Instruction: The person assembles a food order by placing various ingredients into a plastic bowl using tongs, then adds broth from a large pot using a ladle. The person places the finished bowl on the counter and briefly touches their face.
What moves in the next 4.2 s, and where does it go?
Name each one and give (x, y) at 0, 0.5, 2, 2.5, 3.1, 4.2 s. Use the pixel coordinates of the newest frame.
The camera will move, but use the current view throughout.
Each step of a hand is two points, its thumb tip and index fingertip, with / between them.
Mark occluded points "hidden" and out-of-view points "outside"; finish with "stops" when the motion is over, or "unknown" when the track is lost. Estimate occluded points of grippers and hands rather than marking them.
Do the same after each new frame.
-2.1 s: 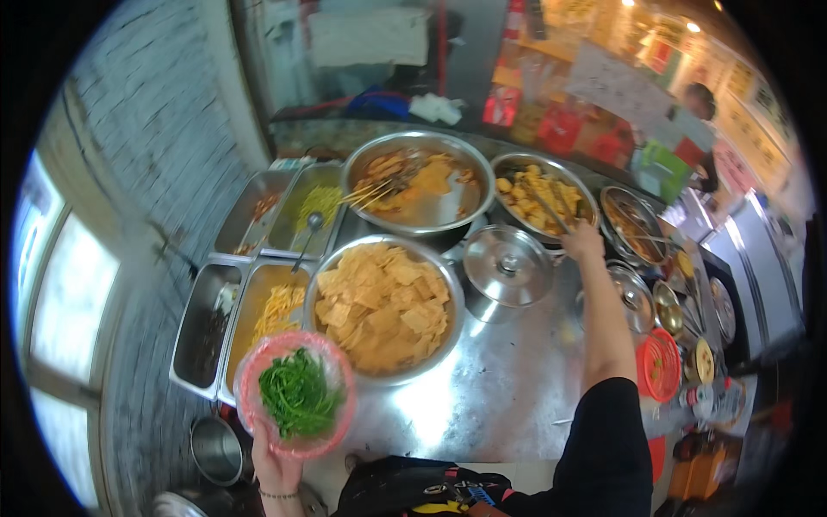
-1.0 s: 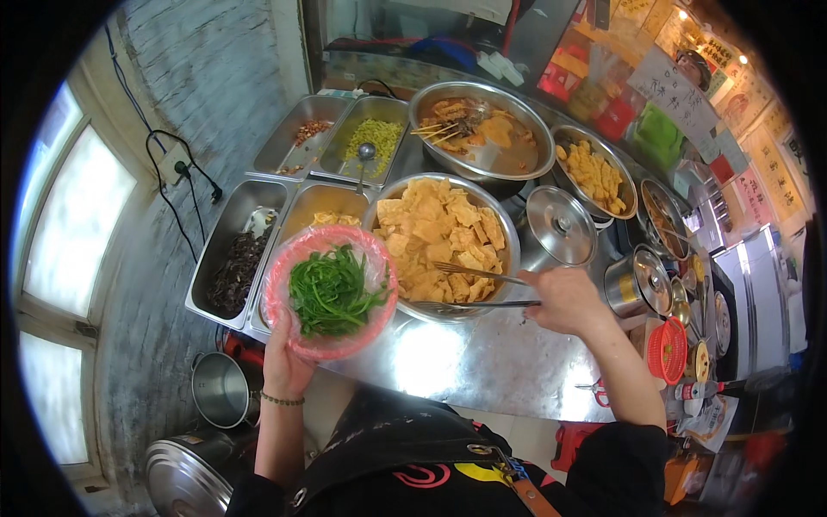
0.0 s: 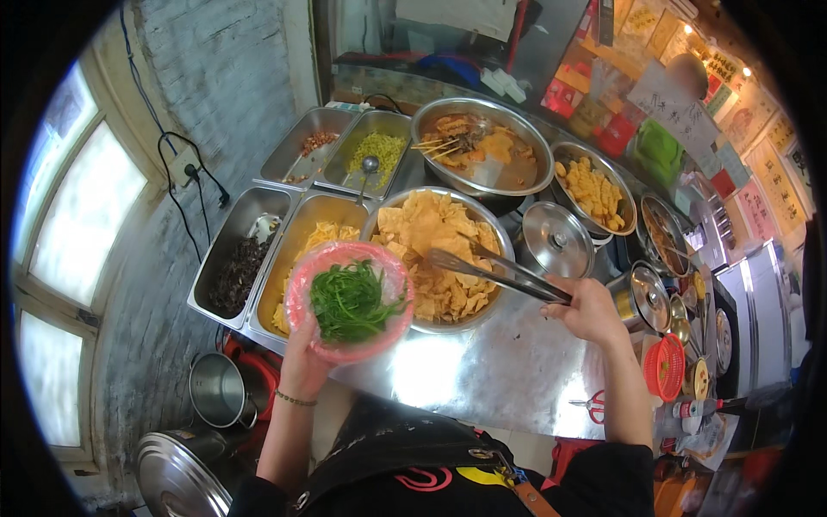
pink plastic-lined bowl: (349, 301) (381, 292) (380, 277) (379, 276) (368, 280) (219, 346)
metal tongs: (504, 273) (488, 291) (458, 295) (456, 268) (446, 275) (328, 275)
left hand: (306, 313)/(330, 300) (327, 300)/(355, 287) (329, 284)/(363, 272) (331, 288)/(351, 271) (318, 293)/(345, 275) (189, 382)/(205, 356)
right hand: (548, 314)/(553, 281) (548, 337)/(550, 286) (511, 333)/(508, 284) (508, 320)/(509, 277) (505, 325)/(501, 287) (377, 270)/(372, 266)

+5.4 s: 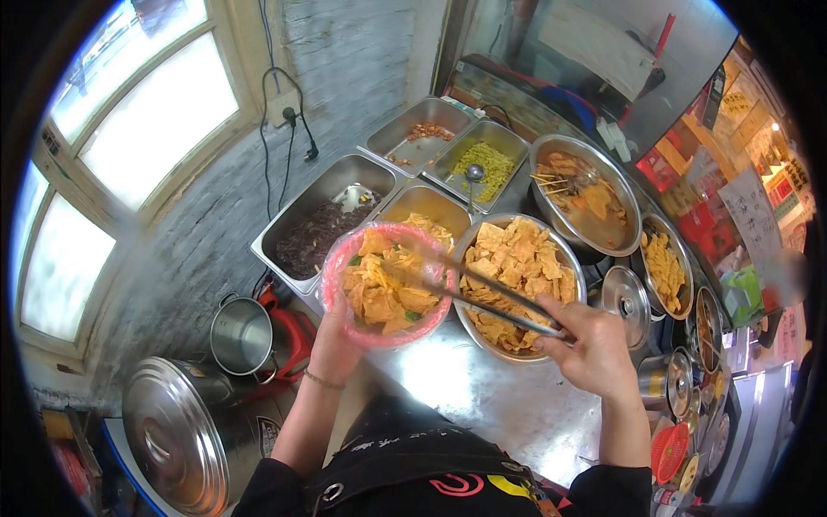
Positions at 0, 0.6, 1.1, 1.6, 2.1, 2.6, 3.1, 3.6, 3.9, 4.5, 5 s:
pink plastic-lined bowl: (389, 284) (321, 303) (326, 265) (370, 254) (374, 252) (359, 250) (364, 245) (399, 224) (421, 208) (412, 224) (411, 249)
metal tongs: (488, 297) (461, 230) (429, 199) (488, 234) (510, 253) (505, 238) (505, 238) (505, 238) (505, 238) (505, 238) (541, 286)
small metal ladle: (472, 191) (472, 191) (472, 191) (472, 191) (472, 191) (493, 177) (488, 205) (516, 198) (522, 172) (501, 202) (471, 188)
left hand: (333, 295)/(361, 279) (275, 324)/(297, 302) (281, 273)/(308, 262) (320, 252)/(351, 244) (326, 248)/(354, 242) (310, 253)/(339, 247) (316, 245)/(343, 241) (359, 218)/(382, 216) (387, 199)/(406, 200) (364, 218)/(388, 216) (351, 236)/(384, 234)
right hand: (547, 343)/(546, 299) (478, 250)/(479, 243) (508, 275)/(504, 258) (555, 340)/(568, 300) (519, 292)/(535, 266) (500, 174)/(500, 181) (491, 206)/(497, 210) (548, 192)/(536, 199) (570, 186)/(556, 190) (508, 208)/(514, 205) (537, 360)/(566, 325)

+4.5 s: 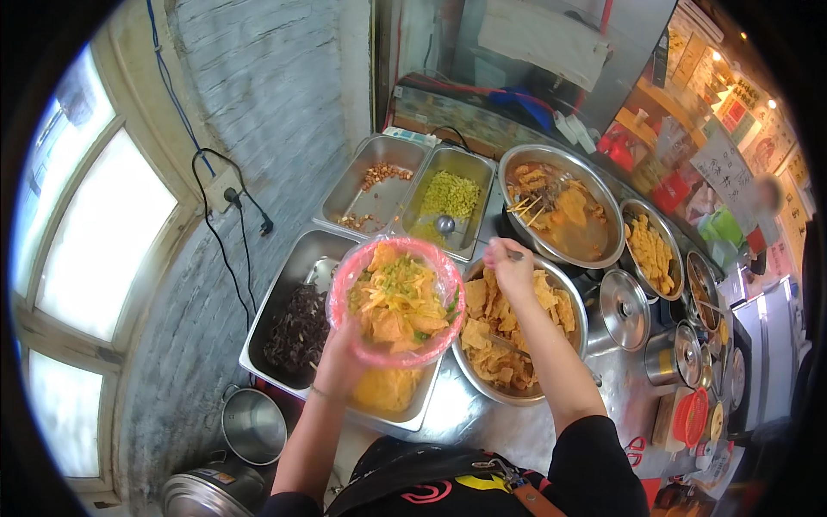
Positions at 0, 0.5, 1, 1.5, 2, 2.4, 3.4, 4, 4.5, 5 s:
pink plastic-lined bowl: (397, 301) (404, 330) (470, 349) (577, 369) (618, 315) (627, 284) (616, 287) (620, 283) (601, 283) (603, 285)
metal tongs: (514, 346) (534, 337) (619, 350) (665, 275) (656, 267) (684, 266) (666, 278) (671, 310) (653, 272) (657, 266)
small metal ladle: (478, 240) (444, 234) stops
left hand: (347, 313)/(369, 295) (341, 339)/(371, 319) (416, 355)/(442, 334) (547, 382)/(552, 359) (604, 316)/(598, 306) (617, 276)/(609, 271) (602, 282)/(599, 274) (607, 278)/(603, 273) (585, 282)/(583, 274) (587, 284)/(583, 275)
right hand: (488, 247)/(492, 239) (550, 384)/(570, 341) (628, 389)/(639, 368) (672, 304)/(675, 299) (667, 292)/(666, 295) (691, 299)/(687, 295) (675, 305)/(673, 302) (692, 340)/(690, 323) (666, 292)/(667, 289) (673, 289)/(673, 282)

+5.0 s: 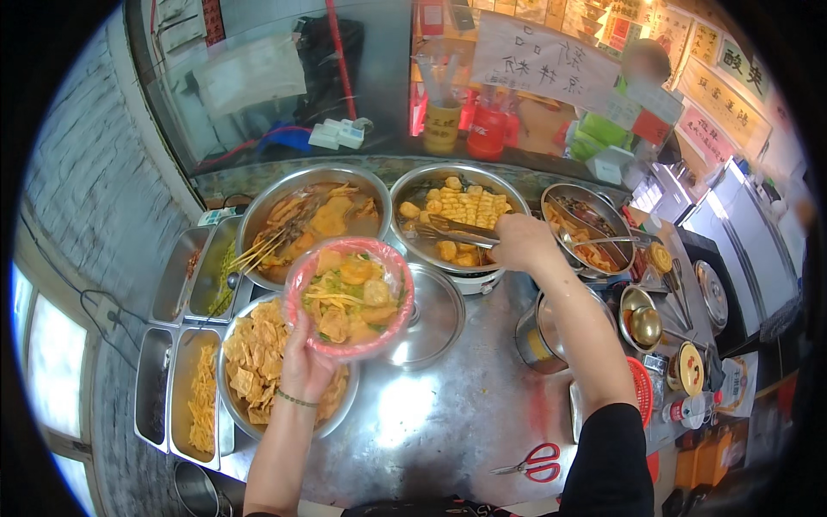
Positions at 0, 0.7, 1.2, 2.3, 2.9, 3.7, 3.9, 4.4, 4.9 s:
pink plastic-lined bowl: (349, 297) (378, 281) (378, 287) (352, 294) (396, 268) (349, 301) (337, 305) (308, 321) (308, 328)
metal tongs: (463, 233) (493, 218) (470, 276) (481, 228) (468, 279) (469, 212) (459, 206) (451, 215) (453, 209)
left hand: (300, 310)/(324, 295) (331, 288)/(355, 277) (330, 297)/(354, 285) (307, 305)/(330, 290) (353, 274)/(375, 267) (296, 316)/(326, 298) (286, 322)/(317, 302) (255, 344)/(283, 322) (256, 349)/(283, 328)
right hand: (503, 252)/(507, 241) (529, 253)/(530, 251) (524, 307)/(520, 281) (507, 257)/(512, 261) (528, 317)/(524, 289) (502, 243)/(506, 238) (483, 228)/(486, 224) (480, 233)/(485, 228) (479, 228)/(485, 219)

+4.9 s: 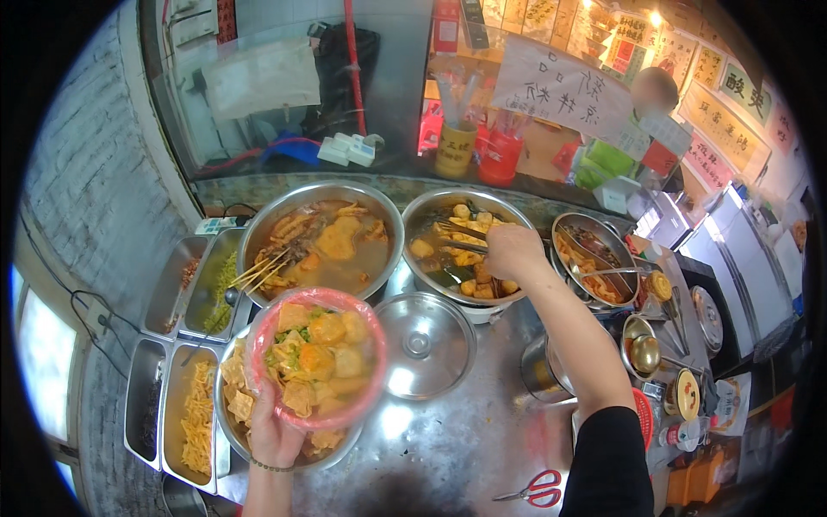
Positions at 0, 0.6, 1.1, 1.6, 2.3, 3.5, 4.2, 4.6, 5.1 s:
pink plastic-lined bowl: (317, 358) (318, 359) (319, 361) (318, 365) (315, 367) (352, 340) (392, 293) (382, 294) (366, 298)
metal tongs: (468, 238) (476, 244) (491, 256) (459, 254) (458, 247) (498, 225) (519, 223) (498, 262) (495, 239)
dark green kelp piece: hidden hidden hidden hidden hidden hidden (440, 245) (412, 290) (394, 292)
right hand: (493, 259)/(499, 250) (497, 265)/(504, 264) (507, 270)/(514, 276) (487, 269)/(492, 260) (474, 263)/(478, 254) (525, 255)/(524, 259) (570, 269)/(567, 271) (553, 304)/(549, 280) (531, 273)/(533, 263)

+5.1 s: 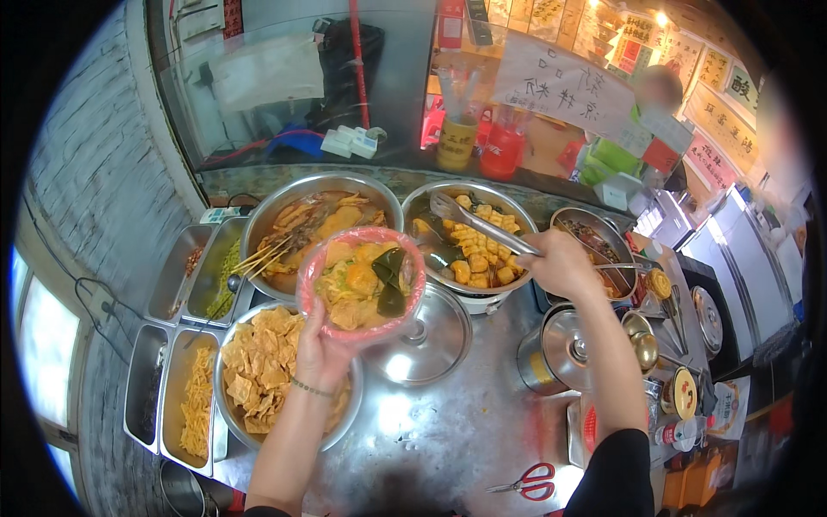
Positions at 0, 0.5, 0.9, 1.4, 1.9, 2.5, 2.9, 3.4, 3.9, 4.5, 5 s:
pink plastic-lined bowl: (362, 284) (332, 303) (343, 303) (338, 309) (334, 314) (334, 316) (339, 317) (343, 319) (349, 318) (357, 317) (361, 314)
metal tongs: (488, 229) (463, 233) (456, 236) (458, 234) (497, 232) (455, 228) (450, 228) (477, 246) (494, 239) (506, 238) (480, 233)
dark green kelp piece: (389, 279) (360, 299) (373, 301) (367, 307) (362, 313) (364, 315) (370, 316) (372, 316) (380, 317) (388, 317) (393, 316)
left hand: (316, 296)/(343, 282) (286, 316)/(313, 300) (294, 316)/(320, 301) unknown
right hand: (523, 263)/(526, 254) (496, 256)/(499, 248) (480, 251)/(484, 245) (489, 253)/(495, 245) (524, 261)/(532, 251) (477, 249)/(483, 242) (470, 240)/(476, 234) (493, 264)/(497, 268) (515, 262)/(517, 269) (543, 256)/(540, 240) (521, 241)/(519, 238)

